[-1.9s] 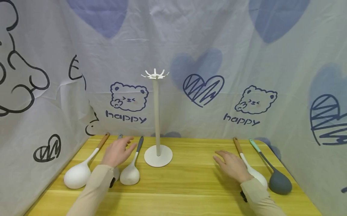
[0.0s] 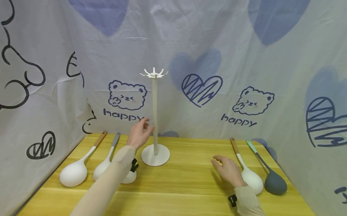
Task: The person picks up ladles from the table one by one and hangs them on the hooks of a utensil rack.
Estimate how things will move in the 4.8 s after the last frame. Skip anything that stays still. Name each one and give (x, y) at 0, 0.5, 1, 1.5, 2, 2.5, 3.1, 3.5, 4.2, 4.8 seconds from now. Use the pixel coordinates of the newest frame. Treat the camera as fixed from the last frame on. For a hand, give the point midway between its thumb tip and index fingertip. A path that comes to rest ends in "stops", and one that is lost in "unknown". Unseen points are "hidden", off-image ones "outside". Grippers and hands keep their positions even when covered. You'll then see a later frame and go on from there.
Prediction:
white utensil rack: (156, 119) (156, 119) (155, 119) (156, 119) (162, 121) (170, 124) (178, 128) stops
left hand: (152, 122) (156, 118) (158, 118) (158, 119) (164, 121) (172, 124) (180, 128) (181, 129) (181, 130) (172, 130)
right hand: (209, 155) (207, 157) (208, 157) (207, 158) (207, 158) (208, 159) (208, 160) (208, 160) (204, 158) (196, 156)

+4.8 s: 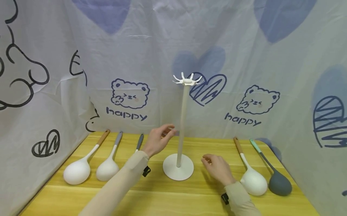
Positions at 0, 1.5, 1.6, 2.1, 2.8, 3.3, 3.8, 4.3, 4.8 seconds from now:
white ladle with dark gray handle: (134, 155) (134, 155) (134, 155) (134, 155) (133, 159) (135, 154) (140, 146) (143, 137) (146, 129)
left hand: (175, 129) (146, 140) (145, 143) (140, 151) (138, 154) (139, 151) (142, 143) (144, 140) (148, 132)
right hand: (199, 155) (191, 145) (191, 144) (191, 137) (190, 137) (190, 138) (191, 133) (195, 119) (193, 110)

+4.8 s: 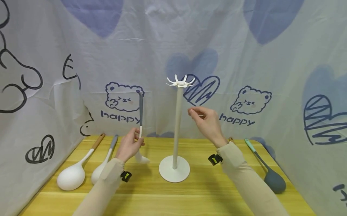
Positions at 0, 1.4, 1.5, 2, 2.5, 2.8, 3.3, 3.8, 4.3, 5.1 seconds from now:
white ladle with dark gray handle: (140, 131) (150, 126) (151, 125) (153, 118) (155, 110) (155, 108) (155, 105) (156, 104) (160, 103) (160, 105)
left hand: (144, 134) (153, 127) (154, 125) (155, 119) (156, 111) (156, 109) (156, 107) (157, 105) (161, 103) (161, 104)
right hand: (187, 111) (188, 80) (187, 80) (186, 83) stops

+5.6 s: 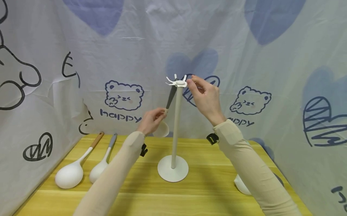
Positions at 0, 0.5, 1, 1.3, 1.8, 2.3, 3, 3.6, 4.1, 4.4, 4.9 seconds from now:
white ladle with dark gray handle: (165, 112) (166, 114) (168, 114) (170, 115) stops
left hand: (166, 114) (166, 118) (168, 118) (169, 119) (169, 120) (169, 121) (170, 123) (167, 127) (163, 135) (163, 137) (154, 142)
right hand: (185, 83) (185, 84) (185, 83) (185, 83) (186, 84) (185, 83) (186, 83) (187, 81) (191, 83) (193, 92) (195, 108)

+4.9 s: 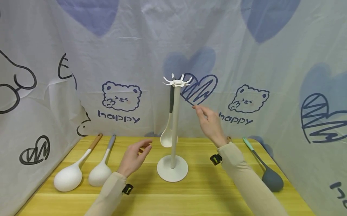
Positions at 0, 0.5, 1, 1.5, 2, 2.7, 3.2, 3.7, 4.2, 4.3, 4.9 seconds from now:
white ladle with light blue-gray handle: (104, 161) (104, 161) (104, 161) (104, 161) (104, 161) (104, 161) (104, 161) (106, 161) (104, 160) (104, 159) (97, 150)
left hand: (152, 143) (147, 142) (141, 144) (134, 144) (120, 146) (108, 153) (110, 158) (111, 157) (107, 159) (106, 159) (102, 151)
right hand: (193, 107) (195, 120) (198, 131) (200, 137) (200, 141) (204, 143) (203, 146) stops

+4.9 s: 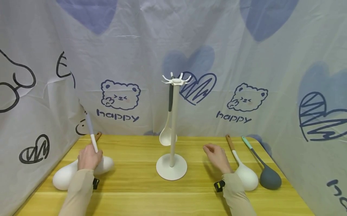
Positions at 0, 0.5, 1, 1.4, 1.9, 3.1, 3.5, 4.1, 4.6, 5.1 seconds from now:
white ladle with light blue-gray handle: (96, 149) (95, 139) (98, 129) (108, 126) (116, 126) (135, 124) (136, 123) (142, 120) (144, 117) (147, 116)
left hand: (102, 149) (100, 142) (104, 131) (114, 130) (122, 129) (139, 129) (141, 127) (146, 125) (148, 122) (151, 121)
right hand: (201, 144) (198, 144) (193, 144) (191, 139) (190, 133) (187, 117) (186, 109) (189, 89) (185, 80) (183, 80)

